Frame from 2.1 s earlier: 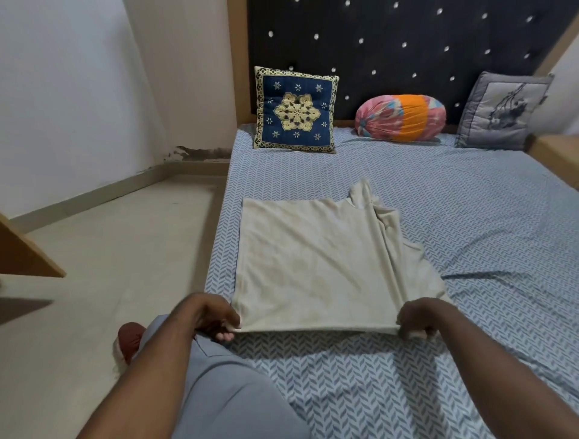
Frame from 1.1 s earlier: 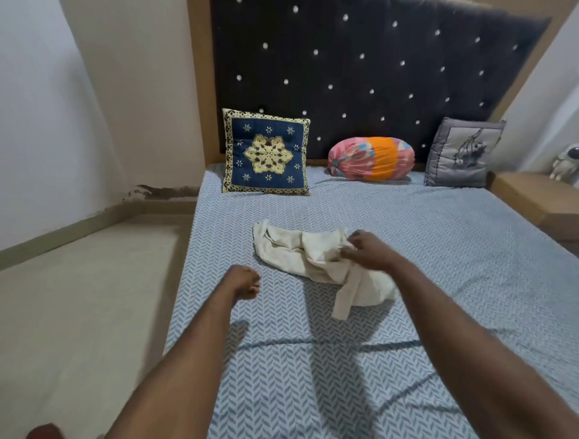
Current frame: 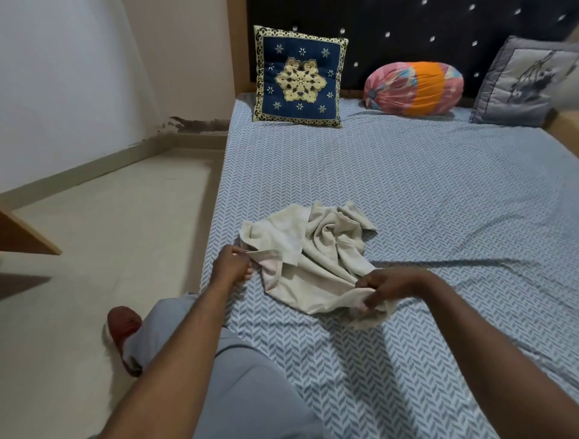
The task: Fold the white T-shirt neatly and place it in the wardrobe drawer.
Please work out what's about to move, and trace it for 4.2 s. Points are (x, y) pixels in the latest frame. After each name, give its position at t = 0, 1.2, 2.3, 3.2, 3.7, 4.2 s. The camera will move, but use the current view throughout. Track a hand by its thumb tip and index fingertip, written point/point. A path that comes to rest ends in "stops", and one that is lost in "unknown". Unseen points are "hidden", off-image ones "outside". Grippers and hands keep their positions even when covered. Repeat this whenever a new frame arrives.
cream-white T-shirt: (312, 261) (312, 259) (361, 60) (331, 214) (326, 267) (325, 259)
left hand: (243, 261)/(243, 254) (221, 273)/(220, 269) outside (226, 253)/(221, 262) (200, 332)/(196, 324) (290, 317)/(289, 282)
right hand: (367, 308)/(361, 305) (402, 282)/(401, 276) (483, 32)/(482, 12) (409, 263)/(415, 262) (431, 314)/(429, 313) (441, 318)/(457, 321)

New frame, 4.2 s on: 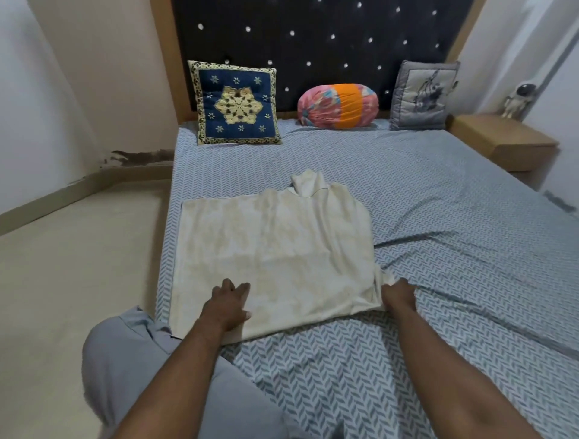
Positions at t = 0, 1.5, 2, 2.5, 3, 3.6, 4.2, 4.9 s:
left hand: (250, 315)/(246, 283) (283, 266)/(269, 230) (281, 270)/(267, 224) (282, 271)/(268, 224) (281, 270)/(266, 227) (288, 275)/(289, 260) (280, 341)/(282, 318) (231, 332)/(224, 321)
right hand: (384, 288)/(399, 288) (416, 274)/(418, 273) (365, 230)/(368, 226) (393, 223)/(396, 222) (397, 230)/(401, 234) (407, 261)/(416, 267) (409, 308)/(414, 311) (355, 298)/(358, 295)

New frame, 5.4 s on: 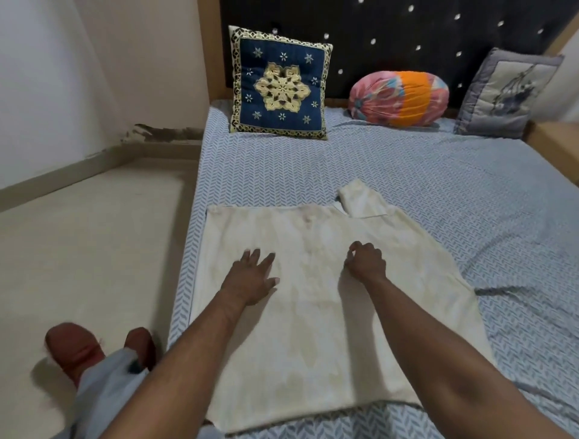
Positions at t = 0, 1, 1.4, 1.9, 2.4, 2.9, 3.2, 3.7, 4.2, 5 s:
cream-white T-shirt: (335, 303) (324, 294) (326, 295) (325, 295) (333, 298) (333, 298) (330, 295) (337, 298) (335, 285) (331, 275)
left hand: (277, 278)/(270, 250) (213, 207)/(202, 198) (289, 249)/(274, 210) (287, 252)/(278, 207) (286, 246)/(273, 217) (280, 402)/(268, 368) outside/(218, 417) (193, 434)/(207, 410) (198, 334)/(203, 328) (309, 337)/(301, 303)
right hand: (352, 257)/(353, 251) (307, 220)/(309, 216) (364, 197)/(375, 194) (389, 196)/(393, 193) (350, 240)/(350, 231) (358, 343)/(356, 336) (397, 418)/(391, 376) (426, 404)/(417, 394) (413, 319)/(410, 325) (406, 359)/(422, 335)

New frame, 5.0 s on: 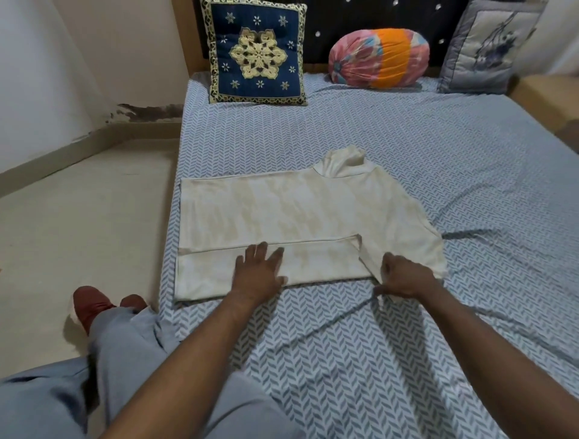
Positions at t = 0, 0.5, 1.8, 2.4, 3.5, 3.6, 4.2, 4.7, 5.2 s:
cream-white T-shirt: (306, 226) (301, 230) (301, 228) (303, 230) (309, 226) (309, 226) (298, 235) (308, 237) (309, 238)
left hand: (284, 277)/(278, 250) (289, 279)/(280, 249) (213, 252)/(199, 239) (187, 259)/(178, 267) (219, 259)/(209, 242) (227, 258)/(216, 246) (186, 183)/(191, 175) (177, 209)/(186, 201) (175, 238)/(181, 233)
right hand: (373, 291)/(387, 271) (431, 174)/(429, 163) (362, 221)/(361, 207) (444, 252)/(454, 251) (348, 212)/(358, 213) (338, 207)/(344, 204) (315, 171)/(313, 170) (338, 204)/(339, 198) (331, 229)/(337, 229)

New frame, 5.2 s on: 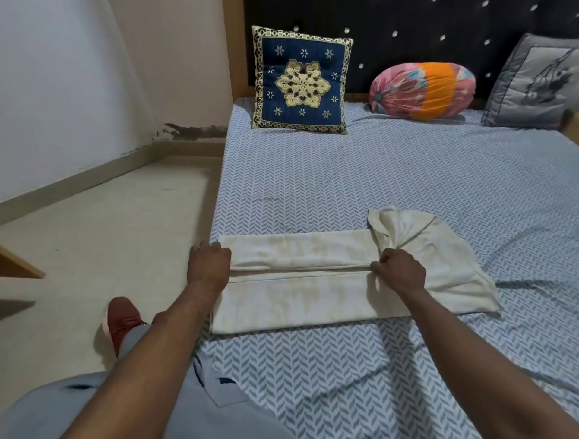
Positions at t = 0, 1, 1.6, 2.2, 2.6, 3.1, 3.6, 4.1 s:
cream-white T-shirt: (348, 273) (335, 277) (335, 277) (332, 277) (335, 275) (332, 277) (334, 274) (337, 271)
left hand: (216, 264)/(222, 260) (301, 259)/(289, 241) (296, 261)/(286, 237) (297, 261)/(288, 234) stops
right hand: (374, 267)/(380, 267) (456, 257)/(473, 263) (422, 218)/(421, 231) (442, 238)/(446, 241) (444, 227)/(454, 222) (425, 238)/(441, 232) (436, 232)/(442, 235) (426, 211)/(444, 214)

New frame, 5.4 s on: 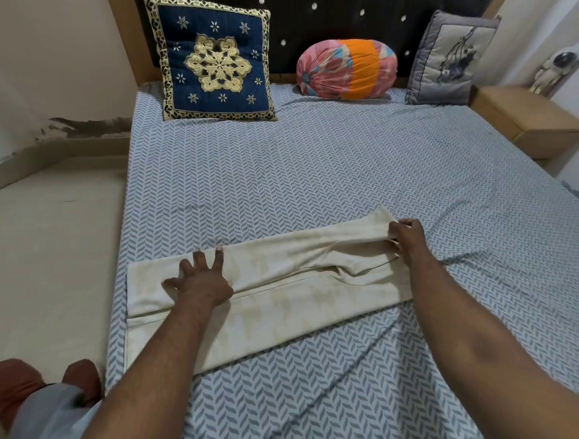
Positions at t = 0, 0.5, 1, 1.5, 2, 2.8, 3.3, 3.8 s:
cream-white T-shirt: (280, 278) (278, 278) (277, 280) (277, 282) (275, 284) (274, 287) (282, 293) (282, 293)
left hand: (231, 281)/(219, 245) (231, 281)/(219, 245) (232, 282)/(219, 245) (233, 280)/(221, 245) (234, 307)/(217, 289) (233, 319)/(218, 292) (207, 338)/(188, 317) (177, 358)/(167, 332)
right hand: (387, 228)/(396, 223) (351, 225)/(348, 216) (353, 234)/(364, 222) (389, 226)/(384, 217) (404, 267)/(408, 265) (394, 270)/(389, 258) (340, 292)/(336, 282) (322, 274)/(319, 271)

